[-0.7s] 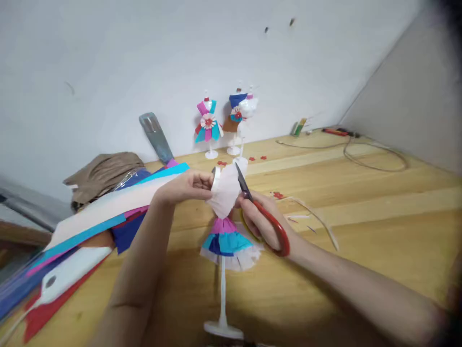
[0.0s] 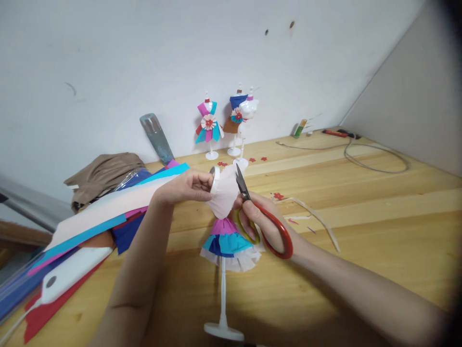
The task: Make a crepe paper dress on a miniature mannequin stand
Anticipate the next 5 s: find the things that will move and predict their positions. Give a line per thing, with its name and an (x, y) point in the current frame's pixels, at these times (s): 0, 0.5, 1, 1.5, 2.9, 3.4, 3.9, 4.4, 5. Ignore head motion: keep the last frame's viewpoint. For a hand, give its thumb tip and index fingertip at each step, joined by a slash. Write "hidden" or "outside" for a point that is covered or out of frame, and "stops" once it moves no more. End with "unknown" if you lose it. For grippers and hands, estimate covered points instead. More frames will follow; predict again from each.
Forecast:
red and yellow handled scissors: (253, 204) (252, 204) (251, 205) (251, 203) (256, 192) (254, 197) stops
white tape roll with pale pink crepe paper ruffle: (222, 189) (221, 189) (219, 191) (218, 191) (222, 175) stops
left hand: (214, 200)/(217, 197) (212, 199)/(213, 197) (211, 200)/(212, 198) (209, 200)/(212, 197) (219, 189)/(221, 181) (221, 187)/(226, 178) (225, 190)/(228, 181) (223, 190)/(229, 181) (220, 190)/(225, 181)
right hand: (242, 200)/(241, 217) (243, 201)/(240, 216) (238, 201)/(238, 216) (239, 199)/(240, 216) (250, 187)/(241, 198) (247, 197)/(242, 209) stops

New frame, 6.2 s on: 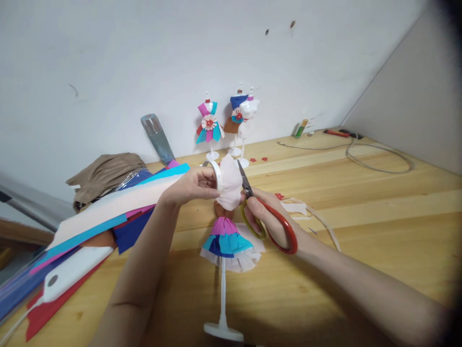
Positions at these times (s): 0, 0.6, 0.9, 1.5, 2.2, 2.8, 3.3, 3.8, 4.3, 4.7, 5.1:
white tape roll with pale pink crepe paper ruffle: (226, 180) (225, 180) (223, 180) (222, 179) (227, 187) (227, 188) (226, 185) (221, 169) stops
left hand: (222, 197)/(221, 190) (221, 197)/(222, 190) (218, 196)/(219, 188) (216, 194)/(221, 186) (221, 204)/(226, 197) (221, 204)/(225, 197) (220, 200)/(223, 192) (217, 179)/(220, 169) (221, 182)/(220, 174) (221, 183)/(216, 174) (223, 184)/(217, 175)
right hand: (246, 196)/(241, 212) (244, 197)/(240, 214) (252, 192)/(243, 207) (244, 201)/(246, 219) (245, 197)/(246, 216) (244, 197)/(251, 216) (248, 190)/(243, 205) (249, 195)/(238, 205) (247, 197)/(246, 214) stops

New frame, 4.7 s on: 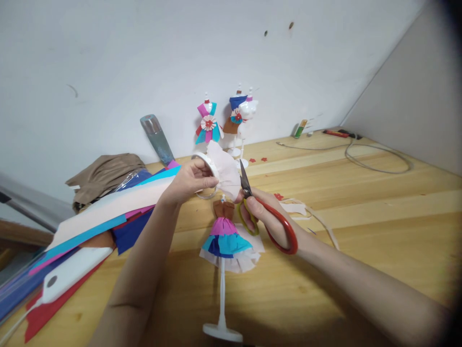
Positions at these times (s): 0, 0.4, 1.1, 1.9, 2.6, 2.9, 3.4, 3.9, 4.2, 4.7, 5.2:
white tape roll with pale pink crepe paper ruffle: (221, 171) (222, 170) (221, 171) (225, 174) (226, 175) (226, 176) (225, 178) (226, 181) (227, 182) (228, 183) (229, 187)
left hand: (220, 183)/(215, 175) (222, 184)/(216, 176) (222, 186)/(216, 177) (224, 189)/(224, 180) (225, 190)/(224, 181) (225, 189)/(224, 180) (224, 194)/(223, 185) (226, 198)/(223, 192) (226, 199)/(223, 192) (226, 201)/(224, 192) (225, 205)/(227, 195)

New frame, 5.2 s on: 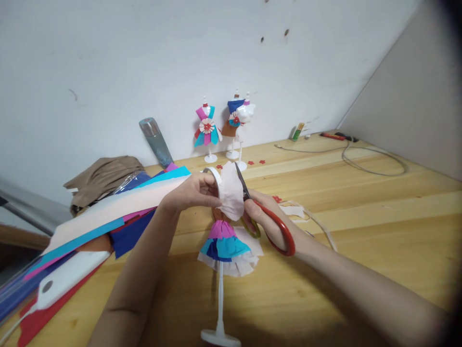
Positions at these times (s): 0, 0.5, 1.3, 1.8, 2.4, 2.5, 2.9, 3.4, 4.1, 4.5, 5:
red and yellow handled scissors: (251, 200) (251, 201) (252, 201) (252, 202) (252, 202) (253, 200) (257, 196) (258, 199) (261, 197) (259, 187) (253, 190)
white tape roll with pale pink crepe paper ruffle: (227, 190) (228, 191) (228, 191) (228, 192) (226, 191) (227, 191) (227, 196) (227, 201) (227, 203) (219, 168) (215, 163)
left hand: (223, 208)/(225, 198) (223, 209)/(224, 199) (222, 209)/(225, 199) (222, 210)/(225, 200) (222, 209)/(225, 200) (221, 209)/(225, 200) (222, 215)/(225, 206) (219, 219)/(225, 210) (218, 219)/(224, 210) (216, 175)/(216, 168) (217, 162)/(212, 159)
right hand: (242, 200)/(243, 216) (242, 201)/(242, 216) (242, 201)/(242, 216) (242, 201)/(240, 216) (241, 199)/(245, 219) (241, 197)/(244, 217) (248, 197)/(251, 214) (248, 203)/(251, 212) (244, 197)/(251, 209) (257, 183)/(243, 194) (250, 191)/(237, 195)

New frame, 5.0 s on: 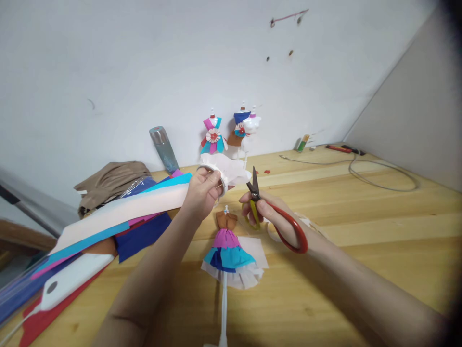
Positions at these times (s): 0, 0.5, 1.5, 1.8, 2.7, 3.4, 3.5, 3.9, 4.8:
left hand: (224, 171)/(219, 168) (226, 169)/(220, 167) (227, 170)/(221, 168) (227, 170)/(220, 168) (230, 174)/(220, 170) (236, 183)/(225, 173) stops
right hand: (256, 201)/(243, 204) (255, 204)/(243, 210) (254, 205)/(243, 210) (254, 205)/(251, 217) (255, 203)/(248, 216) (256, 203)/(254, 217) (257, 202)/(255, 218) (255, 202)/(260, 221) (254, 200)/(249, 215)

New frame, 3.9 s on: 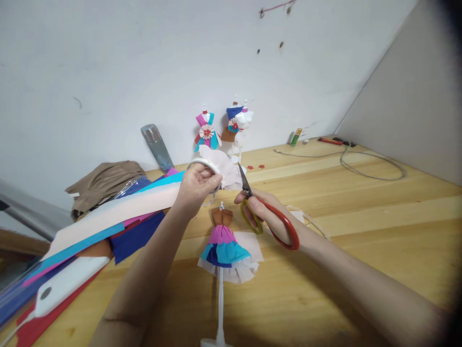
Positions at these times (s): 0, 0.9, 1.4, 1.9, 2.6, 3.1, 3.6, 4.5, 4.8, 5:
red and yellow handled scissors: (253, 198) (253, 198) (253, 198) (253, 197) (253, 198) (253, 197) (253, 198) (264, 191) (274, 217) (271, 223)
white tape roll with pale pink crepe paper ruffle: (219, 169) (219, 169) (218, 170) (222, 172) (221, 172) (222, 174) (222, 174) (220, 173) (218, 178) (224, 181)
left hand: (228, 179)/(219, 168) (228, 178)/(218, 169) (227, 177)/(216, 169) (230, 188)/(221, 177) (231, 188)/(220, 179) (227, 188)/(220, 184) (227, 188)/(224, 182) (225, 183)/(218, 175) (220, 175)/(216, 173) (222, 176)/(221, 175)
right hand: (248, 198)/(254, 216) (246, 196)/(243, 211) (247, 196)/(245, 212) (250, 199)/(252, 217) (251, 199)/(248, 214) (248, 199)/(248, 214) (248, 199)/(249, 214) (245, 190)/(256, 204) (266, 218)/(280, 220) (271, 227)/(271, 223)

